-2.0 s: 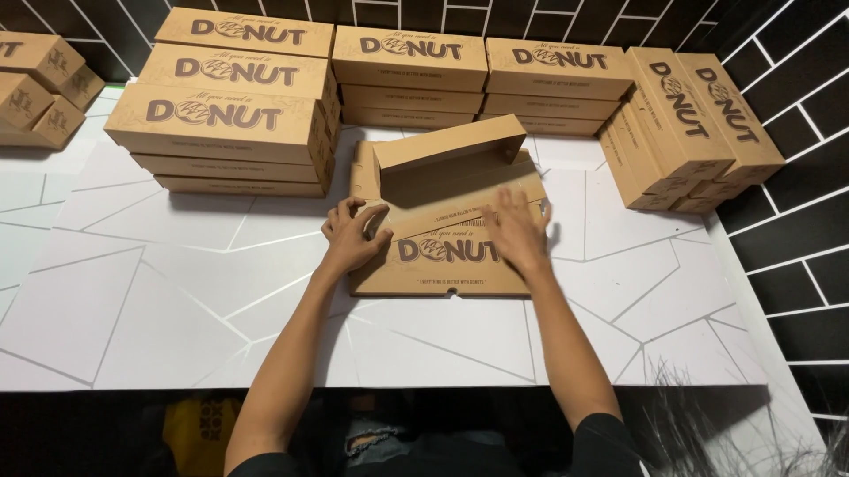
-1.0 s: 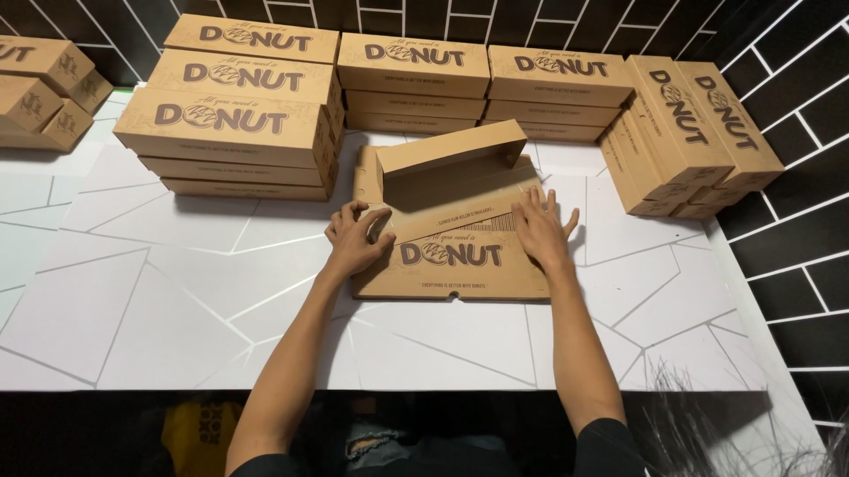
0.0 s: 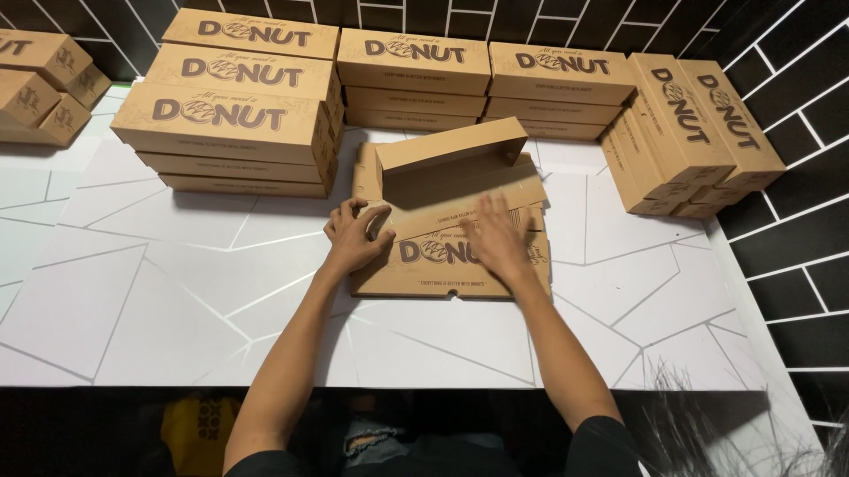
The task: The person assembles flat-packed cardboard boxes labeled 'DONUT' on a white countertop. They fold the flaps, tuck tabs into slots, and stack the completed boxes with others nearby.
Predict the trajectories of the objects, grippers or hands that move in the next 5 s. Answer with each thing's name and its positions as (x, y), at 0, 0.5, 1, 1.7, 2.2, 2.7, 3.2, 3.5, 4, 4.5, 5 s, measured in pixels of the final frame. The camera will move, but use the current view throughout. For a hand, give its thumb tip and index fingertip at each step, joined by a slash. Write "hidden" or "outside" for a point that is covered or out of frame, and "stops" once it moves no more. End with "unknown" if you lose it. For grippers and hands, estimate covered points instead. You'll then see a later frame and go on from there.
left hand: (392, 233)/(387, 209) (391, 234)/(386, 210) (391, 234)/(386, 209) (394, 233)/(388, 209) (393, 233)/(388, 210) (394, 234)/(388, 210) (397, 236)/(390, 212) (396, 247)/(386, 231) (375, 235)/(382, 230) (375, 223)/(374, 215) (359, 226)/(353, 223)
right hand: (460, 217)/(477, 203) (474, 207)/(489, 196) (390, 265)/(397, 237) (431, 230)/(446, 213) (497, 197)/(511, 189) (392, 259)/(405, 230) (539, 196)/(551, 185) (550, 202)/(551, 183) (547, 208)/(540, 199) (529, 210)/(533, 192) (527, 217)/(541, 214)

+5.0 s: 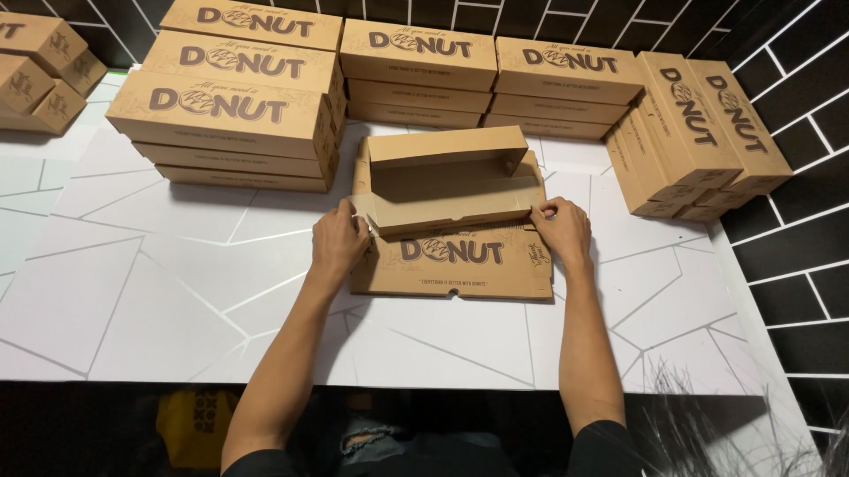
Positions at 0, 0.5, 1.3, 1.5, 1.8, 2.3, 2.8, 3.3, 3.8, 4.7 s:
brown cardboard DONUT box: (451, 179) (451, 178) (448, 178) (448, 177) (441, 176) (422, 174) (424, 174) (422, 173) (444, 175) (452, 182)
left hand: (358, 220)/(351, 216) (366, 223)/(353, 211) (370, 214)/(366, 206) (369, 212)/(364, 203) (375, 210)/(382, 196) (499, 219)/(499, 189) (498, 223)/(497, 193) (500, 222)/(497, 192) (431, 194)/(427, 194) (361, 231)/(350, 216)
right hand: (528, 213)/(541, 211) (533, 215)/(546, 212) (532, 208)/(536, 199) (534, 207)/(538, 197) (525, 209)/(530, 198) (505, 209)/(515, 195) (508, 208)/(518, 195) (500, 208)/(503, 201) (526, 205)/(526, 201) (397, 239)/(383, 215)

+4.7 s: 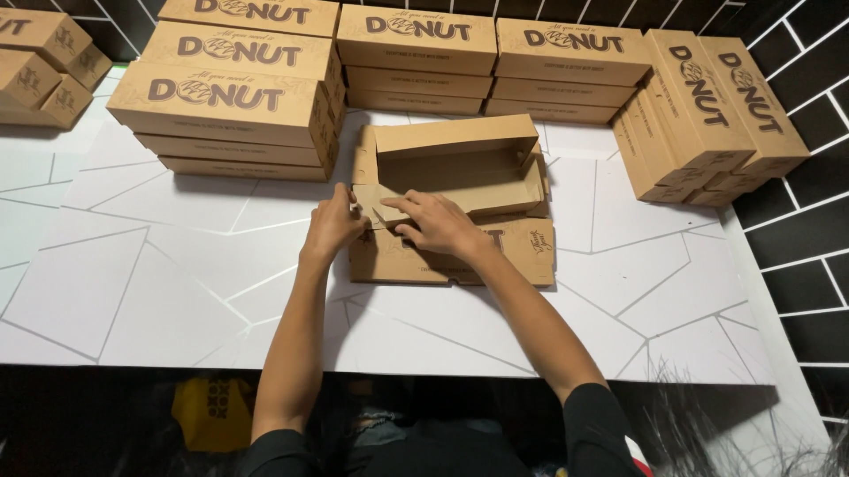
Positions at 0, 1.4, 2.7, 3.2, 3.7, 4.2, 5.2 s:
brown cardboard DONUT box: (456, 170) (462, 166) (466, 166) (467, 168) (461, 160) (449, 189) (458, 168)
left hand: (365, 220)/(354, 206) (377, 202)/(372, 193) (394, 214)/(383, 205) (406, 215)/(398, 203) (386, 198)/(377, 187) (380, 191)/(357, 168) (378, 196)/(372, 159)
right hand: (401, 229)/(386, 204) (395, 218)/(386, 193) (395, 211)/(391, 202) (394, 212)/(397, 207) (498, 152)/(506, 116) (486, 203)/(517, 145) (459, 205)/(480, 226)

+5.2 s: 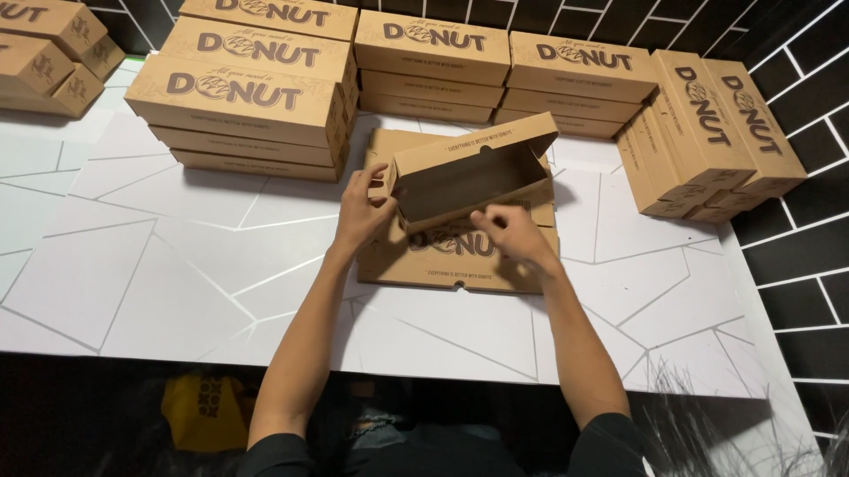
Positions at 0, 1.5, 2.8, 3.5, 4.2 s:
brown cardboard DONUT box: (471, 176) (458, 190) (459, 176) (456, 171) (439, 54)
left hand: (390, 201)/(385, 164) (367, 185)/(384, 169) (399, 200)/(396, 170) (389, 175)/(366, 154) (395, 174)/(394, 192)
right hand: (470, 213)/(490, 235) (560, 189)/(532, 177) (494, 204)/(504, 174) (522, 198)/(530, 172) (523, 98)/(527, 98)

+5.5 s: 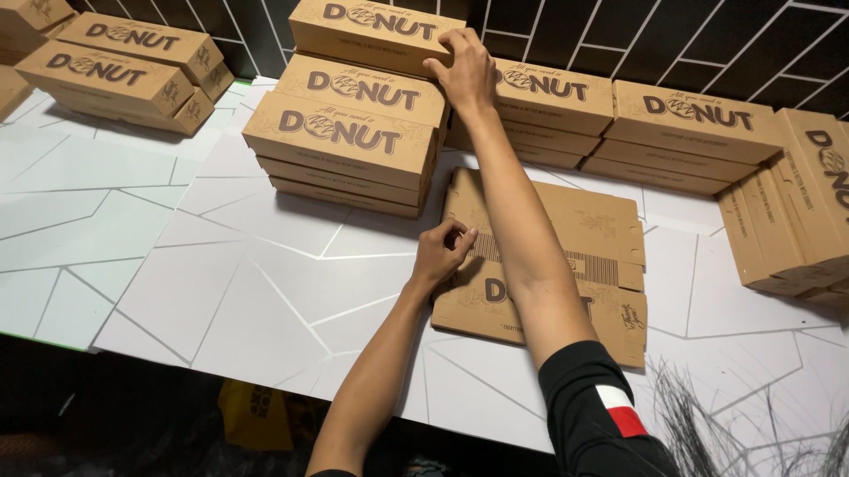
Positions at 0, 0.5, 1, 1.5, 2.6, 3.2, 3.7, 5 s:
brown cardboard DONUT box: (378, 32) (376, 31) (374, 31) (371, 32) (405, 90) stops
flat cardboard DONUT box blank: (570, 265) (570, 265) (570, 265) (570, 265) (606, 356) (680, 400) (797, 271) (634, 340)
left hand: (475, 232)/(466, 239) (457, 222)/(453, 241) (453, 217)/(448, 240) (453, 216)/(449, 238) (455, 255)/(454, 249) (529, 368)/(514, 331) (540, 213)/(550, 204) (525, 313)/(530, 302)
right hand: (424, 61)/(441, 43) (424, 63)/(437, 38) (422, 61)/(434, 38) (422, 67)/(439, 22) (558, 389)/(565, 330) (583, 355)/(575, 334) (665, 298)/(667, 297) (602, 328)/(607, 309)

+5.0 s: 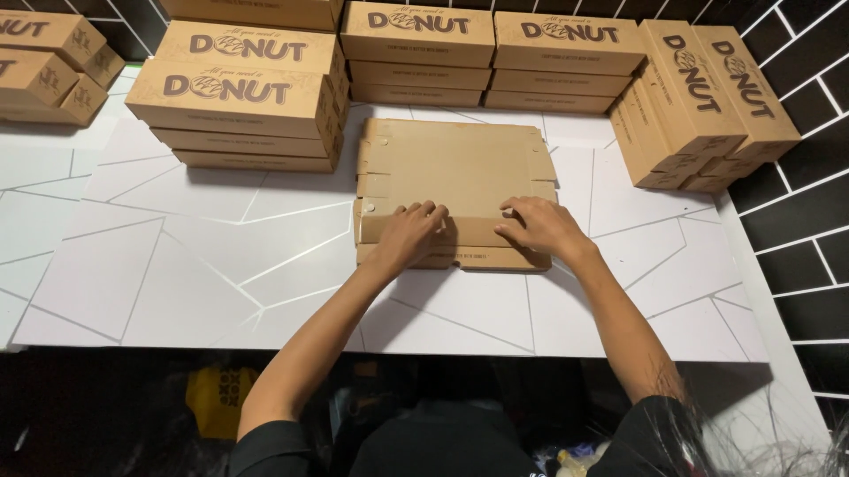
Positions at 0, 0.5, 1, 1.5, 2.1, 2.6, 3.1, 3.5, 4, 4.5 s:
left hand: (437, 232)/(439, 221) (451, 279)/(417, 225) (447, 278)/(407, 225) (432, 277)/(387, 224) (425, 276)/(383, 225) stops
right hand: (496, 226)/(502, 211) (497, 217)/(507, 190) (441, 245)/(448, 218) (465, 229)/(487, 205) (431, 234)/(440, 209) (461, 229)/(484, 204) (403, 250)/(413, 220) (509, 217)/(525, 199) (401, 250)/(419, 217) (471, 240)/(477, 214)

